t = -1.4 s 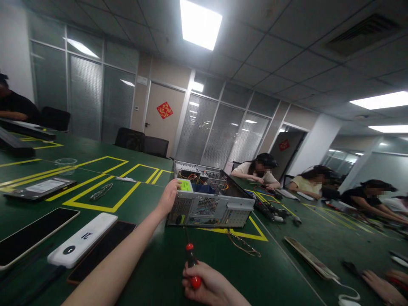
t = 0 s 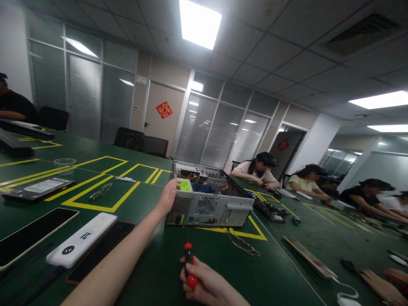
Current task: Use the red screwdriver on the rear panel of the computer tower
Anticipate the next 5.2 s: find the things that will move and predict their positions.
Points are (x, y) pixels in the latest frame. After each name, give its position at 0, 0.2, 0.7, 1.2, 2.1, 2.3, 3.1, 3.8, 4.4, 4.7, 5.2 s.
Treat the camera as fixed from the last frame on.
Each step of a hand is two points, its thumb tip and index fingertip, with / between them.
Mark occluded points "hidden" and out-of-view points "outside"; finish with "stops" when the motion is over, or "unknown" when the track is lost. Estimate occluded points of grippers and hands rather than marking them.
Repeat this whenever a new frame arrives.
red and black screwdriver: (189, 258) (191, 259) (188, 262) (185, 256) (187, 240) (187, 241) (189, 237) (192, 232) (191, 232) (188, 235) (188, 234)
right hand: (186, 266)/(182, 261) (183, 269)/(186, 262) (185, 269)/(181, 261) (181, 263)/(178, 250) (183, 241)/(179, 233) (183, 242)/(180, 232) (185, 233)/(185, 238) (190, 225)/(189, 234) (190, 224)/(188, 235) (188, 225)/(182, 235) (188, 225)/(180, 235)

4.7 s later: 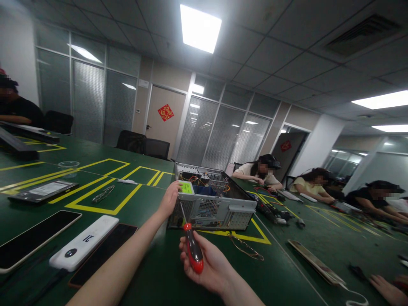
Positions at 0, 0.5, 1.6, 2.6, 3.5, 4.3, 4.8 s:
red and black screwdriver: (190, 238) (190, 237) (187, 239) (192, 238) (201, 259) stops
right hand: (190, 228)/(184, 238) (190, 228)/(182, 239) (190, 235)/(179, 241) (191, 232)/(190, 239) (199, 245)/(194, 256) (199, 251)/(194, 261) (200, 250)/(195, 261)

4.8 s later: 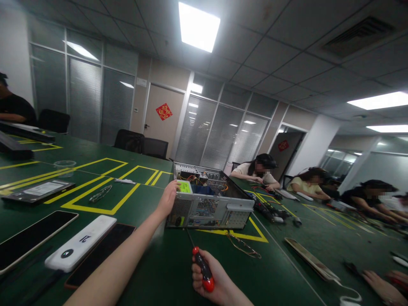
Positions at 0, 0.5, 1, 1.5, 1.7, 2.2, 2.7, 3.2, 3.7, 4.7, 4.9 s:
right hand: (198, 249)/(194, 259) (197, 248)/(193, 260) (194, 252)/(185, 257) (197, 253)/(195, 257) (197, 252)/(189, 257) (198, 252)/(193, 257) (198, 249)/(195, 255) (198, 253)/(198, 257) (199, 253)/(192, 258) (198, 252)/(197, 257) (198, 251)/(190, 258)

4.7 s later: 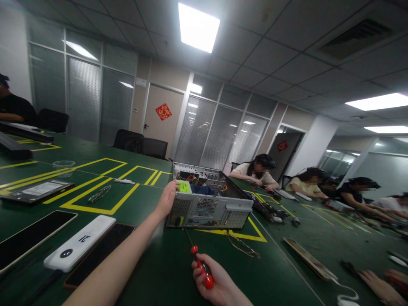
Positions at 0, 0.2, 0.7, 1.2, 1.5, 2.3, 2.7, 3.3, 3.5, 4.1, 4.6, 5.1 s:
red and black screwdriver: (198, 259) (196, 259) (195, 261) (198, 258) (194, 257) (202, 241) (202, 237) (199, 239) (197, 238) (198, 241) (205, 238) (189, 255)
right hand: (197, 252)/(196, 257) (198, 251)/(190, 258) (195, 254)/(190, 259) (198, 250)/(191, 255) (194, 248)/(188, 251) (204, 242)/(198, 238) (211, 255)/(198, 239) (212, 256)/(197, 242) (207, 259)/(193, 242) (211, 263)/(196, 244) (212, 253)/(201, 248) (190, 253)/(184, 265)

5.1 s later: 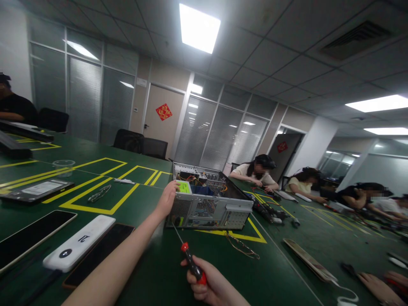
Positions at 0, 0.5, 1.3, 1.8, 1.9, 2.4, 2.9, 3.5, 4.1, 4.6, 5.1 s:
red and black screwdriver: (189, 256) (186, 255) (178, 262) (178, 258) (178, 258) (171, 264) (180, 259) (180, 258) (172, 263) (181, 263) (201, 244)
right hand: (190, 254)/(183, 265) (187, 252)/(182, 263) (186, 272)/(177, 269) (177, 278)/(175, 268) (175, 279)/(174, 268) (175, 296)/(167, 274) (180, 275)/(174, 268) (181, 275)/(176, 272) (180, 275)/(170, 267) (185, 273)/(177, 266) (204, 243)/(196, 246)

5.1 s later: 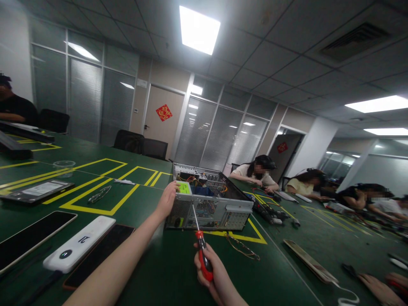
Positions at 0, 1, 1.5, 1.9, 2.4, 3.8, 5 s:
right hand: (204, 244)/(196, 247) (209, 242)/(204, 250) (210, 240)/(198, 246) (205, 239)/(198, 246) (206, 239)/(200, 248) (205, 240)/(196, 246) (206, 239)/(199, 245)

